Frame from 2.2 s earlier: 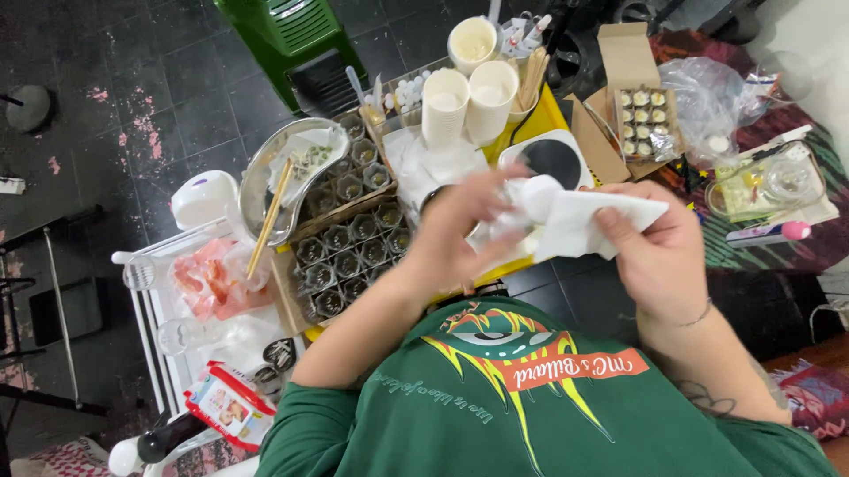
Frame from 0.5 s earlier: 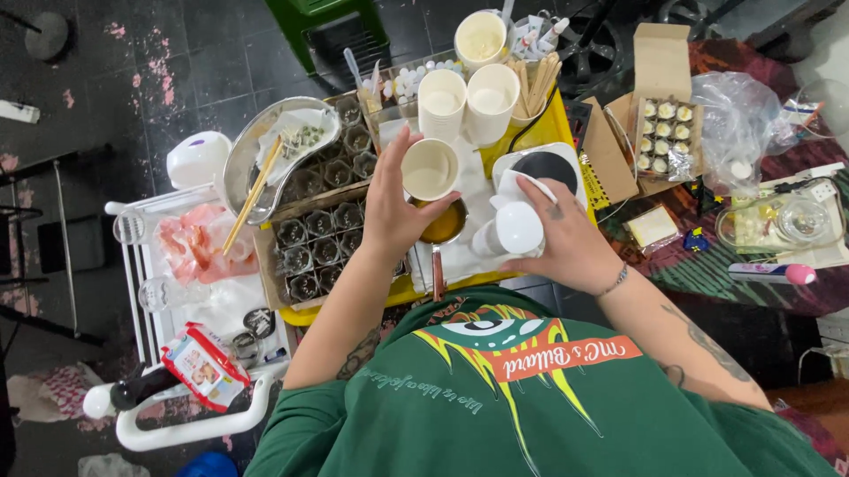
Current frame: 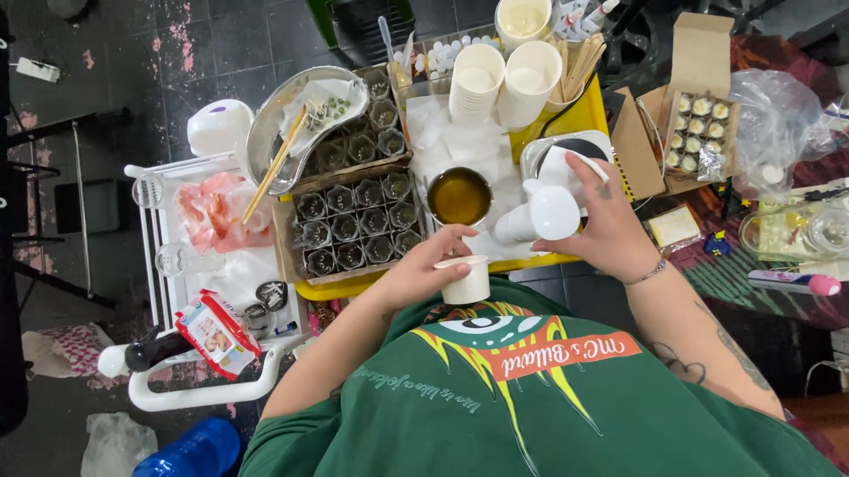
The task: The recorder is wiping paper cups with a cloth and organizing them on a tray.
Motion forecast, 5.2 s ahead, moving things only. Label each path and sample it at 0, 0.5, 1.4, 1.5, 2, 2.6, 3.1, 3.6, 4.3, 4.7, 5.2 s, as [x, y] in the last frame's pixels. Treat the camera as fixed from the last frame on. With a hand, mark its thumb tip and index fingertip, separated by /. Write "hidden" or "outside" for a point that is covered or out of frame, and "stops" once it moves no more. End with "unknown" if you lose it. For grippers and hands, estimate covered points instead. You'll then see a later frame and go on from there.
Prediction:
white wiping cloth: [560, 167] [544, 172] [513, 185] [517, 180] [547, 182] [543, 177] [654, 143] hidden hidden hidden hidden
white paper cup: [466, 280] [457, 278] [435, 215] [452, 197] [502, 140] [518, 145] [486, 189] [422, 253] [349, 257] [339, 276] [328, 272]
left hand: [466, 269]/[475, 236] [461, 270]/[465, 243] [457, 243]/[424, 177] [467, 222]/[439, 157] [494, 169]/[534, 140] [514, 182]/[539, 148] [501, 223]/[461, 137] [436, 286]/[442, 208] [324, 215]/[377, 215] [305, 240]/[348, 223] [334, 280]/[322, 240]
right hand: [536, 251]/[566, 157] [529, 258]/[553, 163] [503, 249]/[527, 182] [499, 248]/[526, 181] [497, 242]/[516, 183] [494, 240]/[514, 183] [644, 180]/[664, 154] [468, 282]/[459, 264] [378, 334]/[373, 276] [357, 355]/[345, 294] [359, 299]/[347, 247]

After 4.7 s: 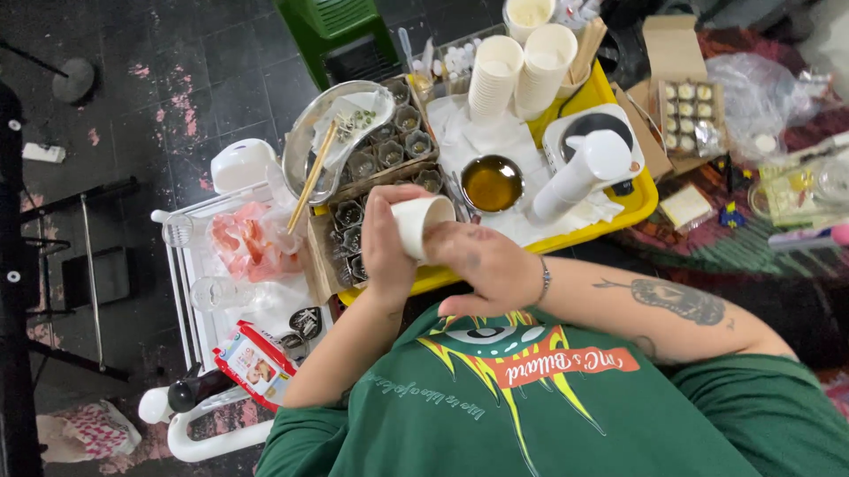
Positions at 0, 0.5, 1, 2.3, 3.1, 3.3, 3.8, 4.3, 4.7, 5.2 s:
white wiping cloth: hidden hidden hidden hidden hidden hidden hidden [506, 181] [480, 197] [436, 210]
white paper cup: [423, 227] [411, 222] [414, 213] [447, 233] [447, 218] [451, 208] [449, 238] [450, 207] [471, 226] [485, 236]
left hand: [373, 210]/[406, 195] [408, 244]/[389, 209] [382, 183]/[428, 194] [413, 183]/[455, 204] [405, 182]/[440, 189] [407, 185]/[455, 194] [416, 200]/[466, 217] [449, 221]/[432, 175] [486, 240]/[474, 215] [506, 293]/[482, 261]
right hand: [442, 314]/[422, 253] [431, 264]/[408, 219] [444, 244]/[437, 241] [474, 249]/[448, 249] [469, 250]/[446, 238] [473, 244]/[457, 231] [488, 258]/[462, 253] [514, 218]/[506, 199] [500, 220]/[490, 204] [512, 212]/[456, 208]

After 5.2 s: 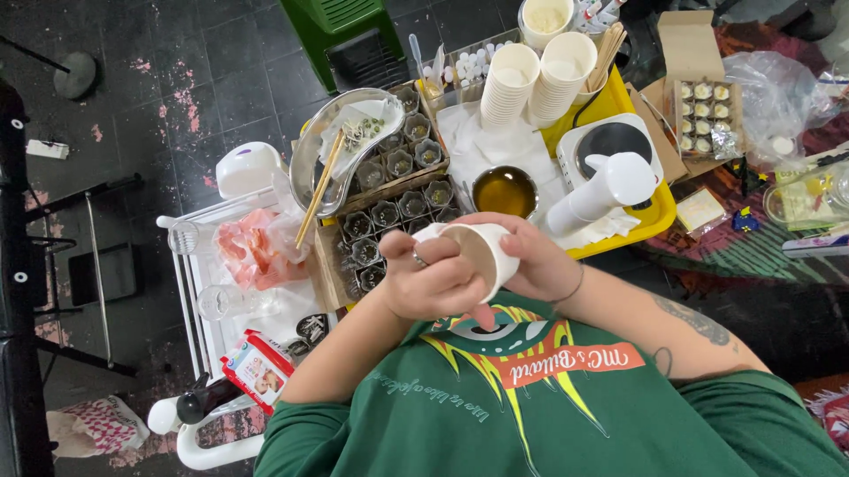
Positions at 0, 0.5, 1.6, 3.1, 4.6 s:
white wiping cloth: [432, 232] [469, 218] [659, 233] [702, 182] hidden
white paper cup: [480, 260] hidden [453, 119] hidden [473, 115]
white paper cup: [515, 66] [515, 66] [515, 66] [501, 70] [585, 117]
left hand: [499, 319]/[477, 286] [475, 250]/[471, 251] [467, 142]/[463, 140] [498, 101]/[497, 98] [573, 149]/[606, 104]
right hand: [508, 237]/[453, 228] [470, 261]/[454, 242] [696, 225]/[696, 221] [730, 173]/[717, 165] [557, 218]/[566, 161]

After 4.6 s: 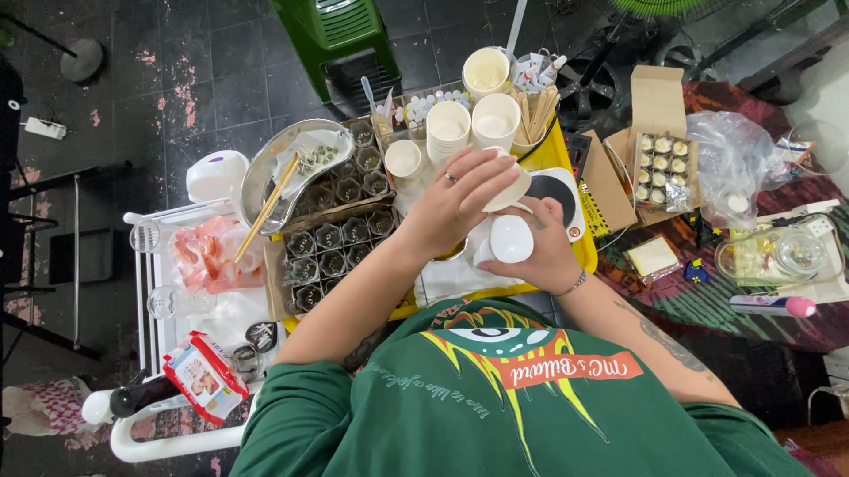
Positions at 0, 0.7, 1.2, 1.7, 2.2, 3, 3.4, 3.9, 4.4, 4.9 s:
white wiping cloth: hidden [499, 217] [485, 228] [443, 213] [434, 280] [490, 243] [451, 276] [486, 293] [544, 211] [472, 235]
white paper cup: [501, 183] [464, 224] [447, 239] [437, 251] [436, 266] [443, 245] [450, 263] [456, 282] [474, 259] [492, 274]
left hand: [496, 208]/[518, 175] [484, 258]/[471, 189] [482, 286]/[454, 228] [440, 244]/[422, 202] [413, 217]/[442, 226] [477, 265]/[469, 263] [404, 216]/[456, 232] [459, 303]/[474, 212] [461, 286]/[463, 275] [496, 321]/[490, 300]
right hand: [484, 269]/[495, 216] [501, 261]/[479, 246] [483, 254]/[471, 187] [482, 306]/[444, 219] [457, 287]/[420, 321] [482, 268]/[482, 190] [461, 304]/[433, 321] [487, 327]/[466, 270] [560, 233]/[584, 172] [523, 243]/[488, 207]

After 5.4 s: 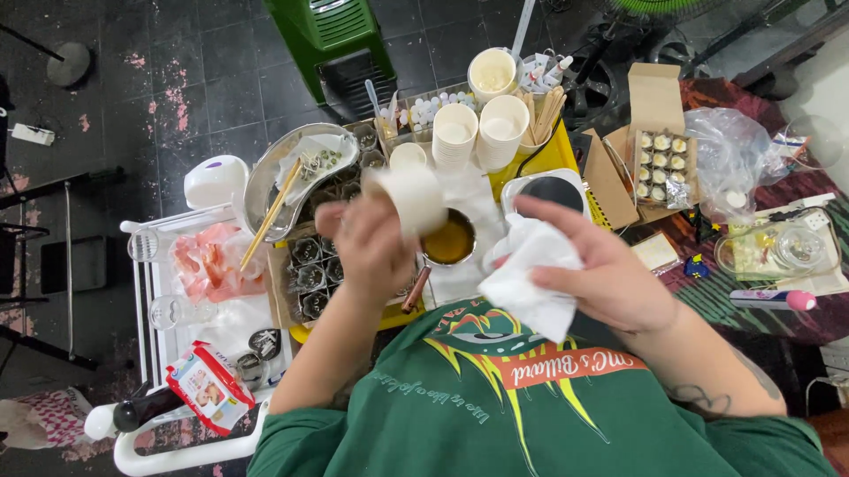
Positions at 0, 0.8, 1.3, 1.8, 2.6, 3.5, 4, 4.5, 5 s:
white wiping cloth: [533, 274] [612, 286] [594, 284] hidden hidden hidden hidden hidden hidden
white paper cup: [409, 199] [413, 142] [411, 150] [409, 161] stops
white paper cup: [455, 126] [455, 126] [445, 114] [488, 170] [482, 178] [468, 248] [462, 244] [457, 251] [469, 237]
left hand: [413, 231]/[409, 227] [425, 152]/[411, 131] [453, 143]/[447, 138] [468, 199]/[485, 171] [479, 202]/[474, 163] [468, 269]/[467, 211] [447, 223]/[472, 216] [440, 248]/[457, 210] [477, 265]/[454, 211]
right hand: [537, 279]/[514, 208] [627, 268]/[624, 235] [593, 272]/[586, 245] [492, 271]/[503, 199] [511, 279]/[516, 194] [493, 274]/[473, 260] [496, 276]/[464, 259] [489, 296]/[462, 285] [515, 260]/[485, 247]

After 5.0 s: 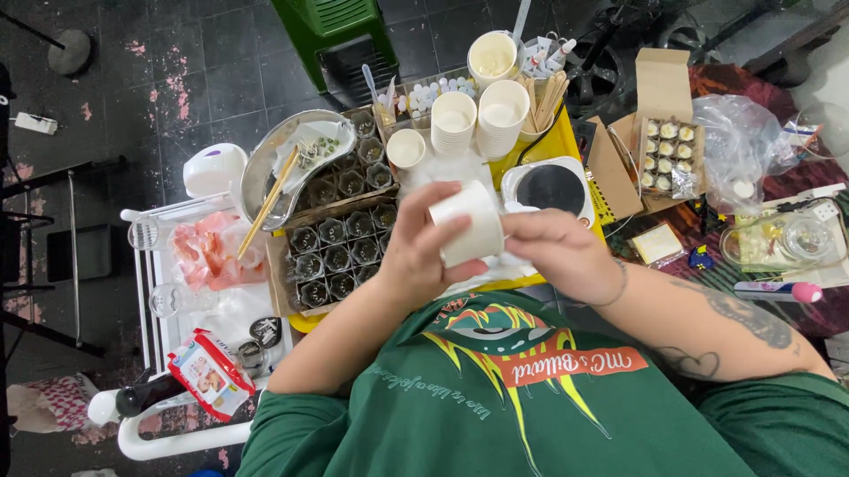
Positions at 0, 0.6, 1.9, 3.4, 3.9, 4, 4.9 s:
white wiping cloth: hidden [460, 259] hidden [493, 209] [541, 204] [497, 212] [540, 245]
white paper cup: [468, 224] [463, 252] [480, 243] [500, 257] [464, 217] [467, 203] [428, 142]
left hand: [477, 254]/[453, 199] [439, 202]/[473, 223] [491, 267]/[475, 182] [499, 307]/[485, 292] [471, 258]/[460, 253] [473, 240]/[460, 245] [431, 187]/[436, 195]
right hand: [515, 250]/[486, 237] [486, 273]/[464, 269] [480, 299]/[492, 267] [517, 216]/[486, 214] [575, 191]/[544, 179] [528, 238]/[519, 203] [575, 231]/[548, 218]

